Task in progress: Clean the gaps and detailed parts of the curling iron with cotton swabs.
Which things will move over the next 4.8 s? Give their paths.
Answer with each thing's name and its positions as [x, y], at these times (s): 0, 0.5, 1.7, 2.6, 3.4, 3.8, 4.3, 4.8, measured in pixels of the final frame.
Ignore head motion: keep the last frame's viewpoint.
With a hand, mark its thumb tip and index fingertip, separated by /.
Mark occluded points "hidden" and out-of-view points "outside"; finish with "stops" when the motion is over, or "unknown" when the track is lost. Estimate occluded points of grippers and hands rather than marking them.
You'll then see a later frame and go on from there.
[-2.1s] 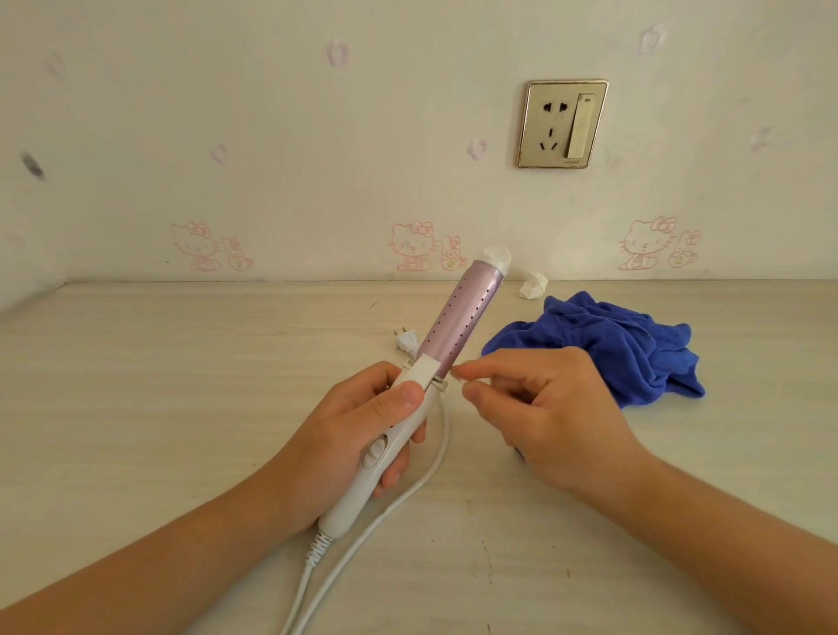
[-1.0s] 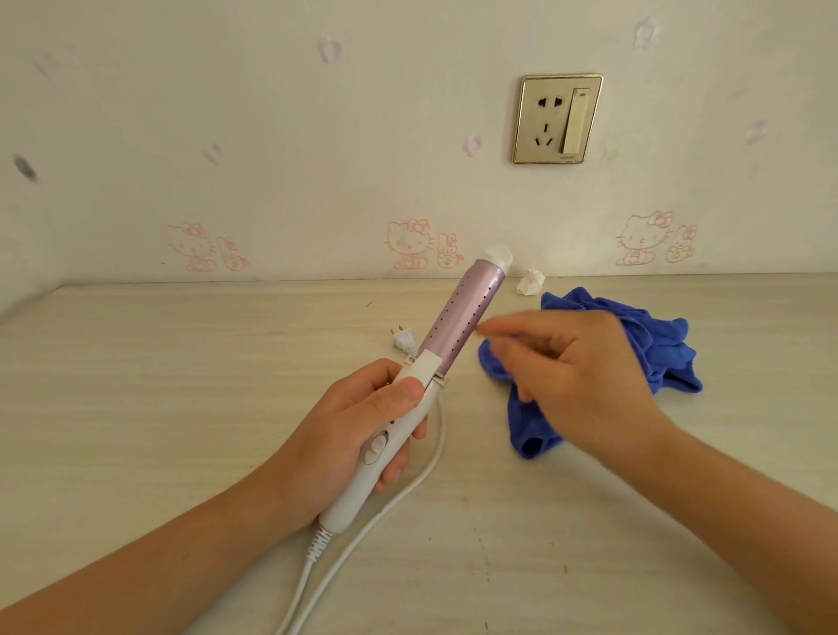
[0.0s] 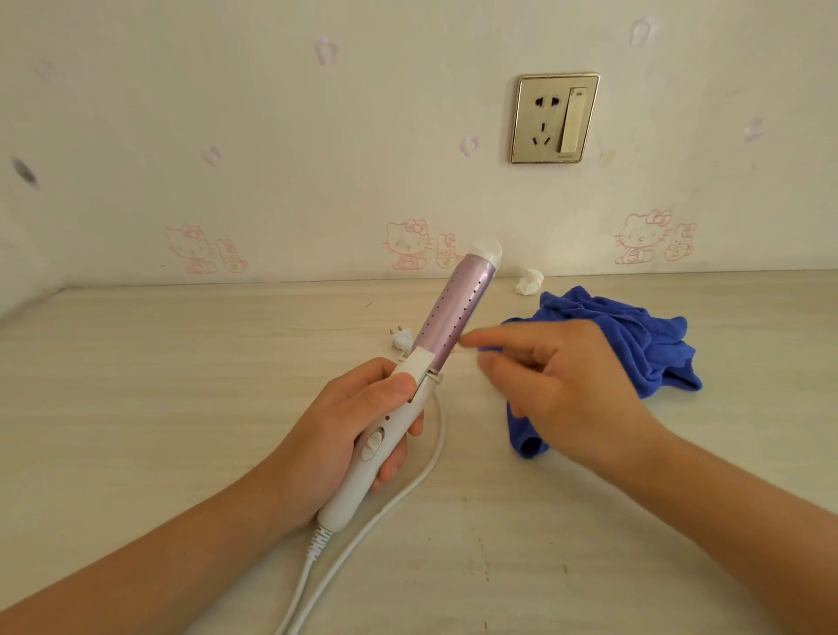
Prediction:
pink and white corded curling iron: [410, 384] [406, 384] [412, 391] [400, 375] [388, 372] [353, 333] [348, 337] [356, 342]
white cotton swab: [478, 351] [476, 355] [534, 290] [510, 314] stops
left hand: [410, 381]/[412, 409] [404, 378]/[413, 407] [411, 380]/[417, 413] [387, 362]/[418, 404] [363, 351]/[411, 409] [339, 302]/[405, 346] [349, 302]/[385, 365] [338, 291]/[413, 348]
right hand: [491, 349]/[459, 332] [486, 357]/[453, 340] [546, 293]/[523, 277] [524, 320]/[500, 305] [529, 310]/[509, 292] [526, 313]/[504, 295] stops

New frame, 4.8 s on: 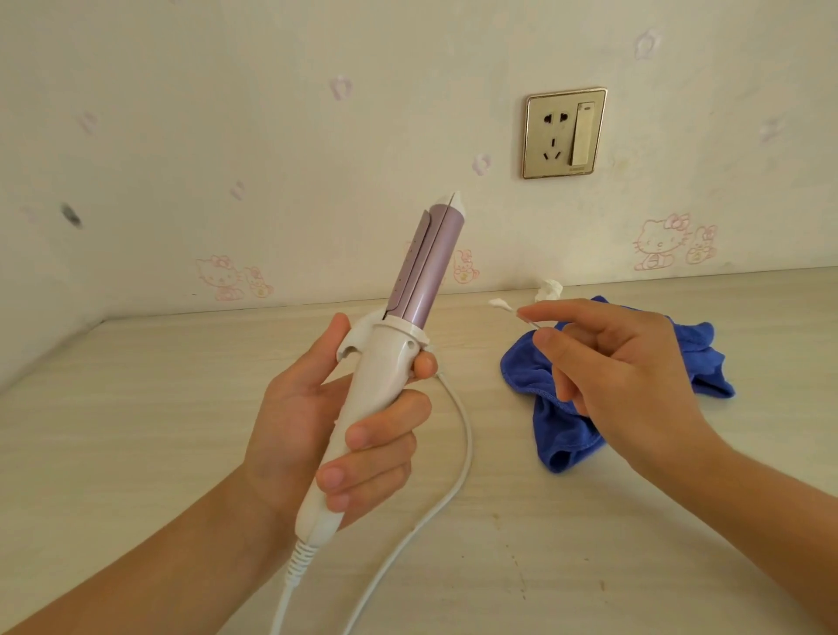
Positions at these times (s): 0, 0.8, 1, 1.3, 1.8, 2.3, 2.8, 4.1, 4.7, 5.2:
pink and white corded curling iron: [384, 364] [437, 417] [439, 416] [429, 417] [424, 417] [426, 417] [431, 416] [436, 422] [429, 415] [463, 455]
white cotton swab: [534, 325] [494, 385] [509, 362] [491, 382] [491, 374] [492, 374] [490, 378] [534, 322] [520, 339] [731, 482]
left hand: [364, 316]/[439, 368] [423, 390]/[470, 438] [424, 384]/[473, 440] [414, 386]/[469, 444] [403, 382]/[467, 443] [405, 379]/[467, 442] [410, 382]/[467, 443] [415, 390]/[477, 447] [406, 388]/[468, 444] [470, 479]/[428, 498]
right hand: [543, 329]/[522, 313] [498, 383]/[488, 385] [518, 358]/[503, 357] [495, 385]/[474, 371] [498, 379]/[467, 361] [503, 377]/[465, 358] [497, 377]/[464, 362] [542, 330]/[523, 326] [531, 346]/[514, 342] [734, 477]/[706, 467]

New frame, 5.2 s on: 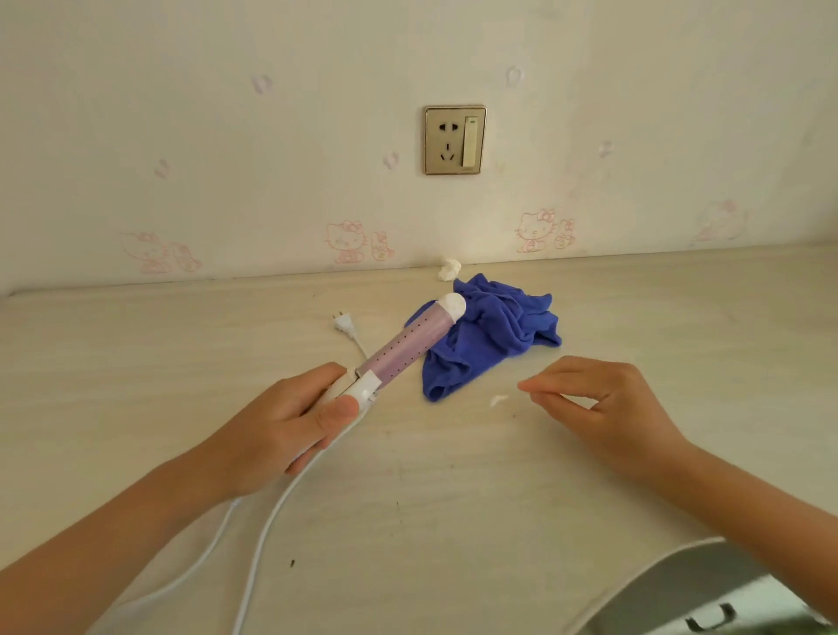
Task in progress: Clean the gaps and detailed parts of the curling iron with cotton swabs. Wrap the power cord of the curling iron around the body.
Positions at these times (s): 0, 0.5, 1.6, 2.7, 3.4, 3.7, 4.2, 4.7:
pink and white corded curling iron: [357, 385] [390, 416] [319, 404] [327, 324] [299, 451] [280, 410] [248, 425] [199, 376]
white cotton swab: [530, 394] [571, 446] stops
left hand: [357, 396]/[335, 419] [398, 439]/[402, 432] [304, 462]/[309, 425] [290, 387]/[321, 350] [230, 481]/[299, 451] [185, 452]/[265, 396] [136, 474]/[229, 407] [64, 450]/[146, 434]
right hand: [539, 394]/[521, 388] [581, 464]/[554, 415] [420, 384]/[443, 405] [363, 436]/[389, 472] [406, 316]/[426, 321] [464, 345]/[464, 362] [484, 339]/[511, 362] [529, 361]/[563, 386]

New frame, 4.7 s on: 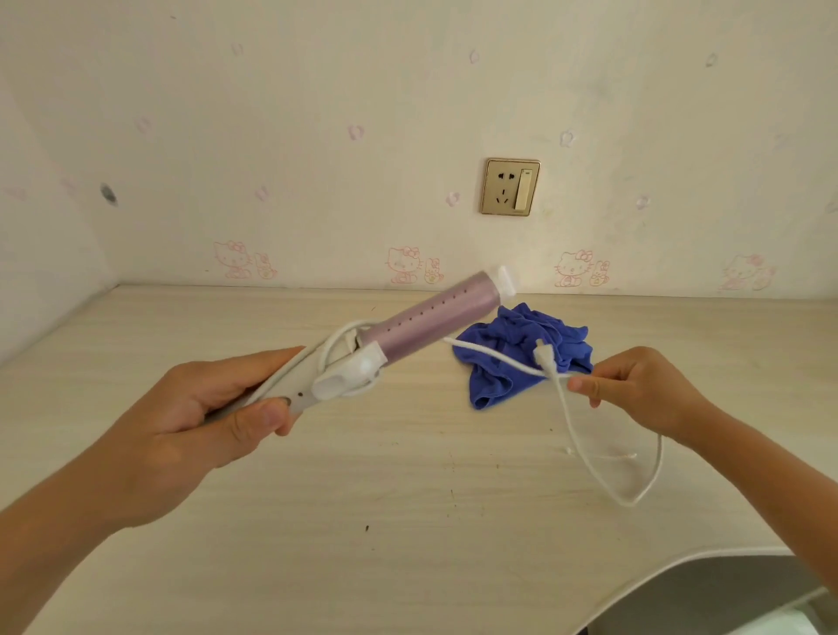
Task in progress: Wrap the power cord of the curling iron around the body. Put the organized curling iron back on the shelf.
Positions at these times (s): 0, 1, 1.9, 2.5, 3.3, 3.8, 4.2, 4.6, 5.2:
pink and white corded curling iron: [346, 363] [413, 413] [422, 367] [452, 433] [457, 461] [467, 398] [543, 422] [596, 491] [592, 490]
left hand: [277, 400]/[300, 401] [335, 440]/[383, 440] [386, 379]/[391, 389] [411, 435]/[433, 445] [412, 461]/[440, 472] [457, 443]/[478, 438] [447, 464]/[453, 448] [422, 581]/[396, 479] [453, 581]/[404, 498]
right hand: [571, 381]/[598, 405] [548, 311]/[554, 329] [477, 374]/[510, 400] [462, 405]/[495, 415] [498, 413]/[490, 419] [459, 414]/[476, 359] [523, 424]/[534, 370] [572, 492]/[583, 432] [574, 500]/[582, 433]

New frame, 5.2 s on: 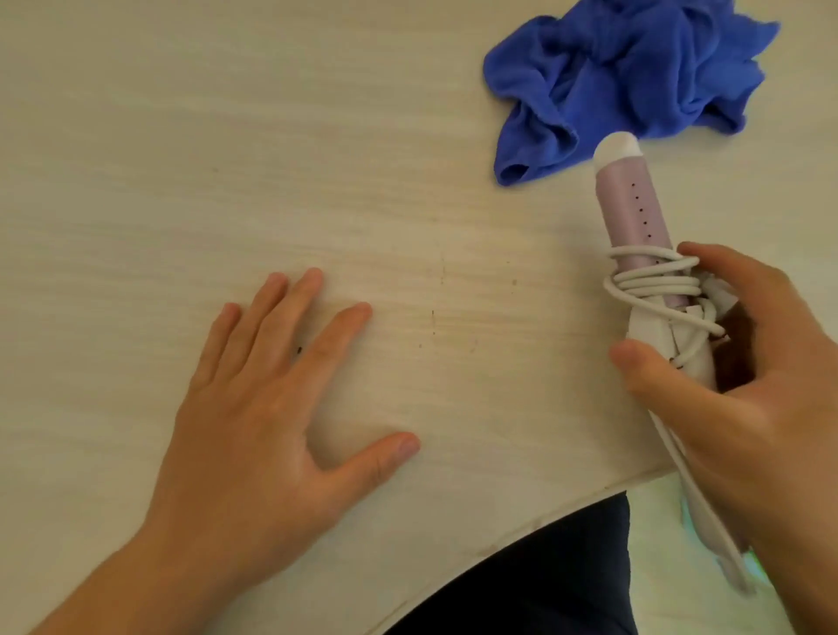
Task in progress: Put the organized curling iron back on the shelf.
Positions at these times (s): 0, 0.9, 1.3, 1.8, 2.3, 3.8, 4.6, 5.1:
left hand: [408, 437]/[361, 313] outside/[655, 348] unknown

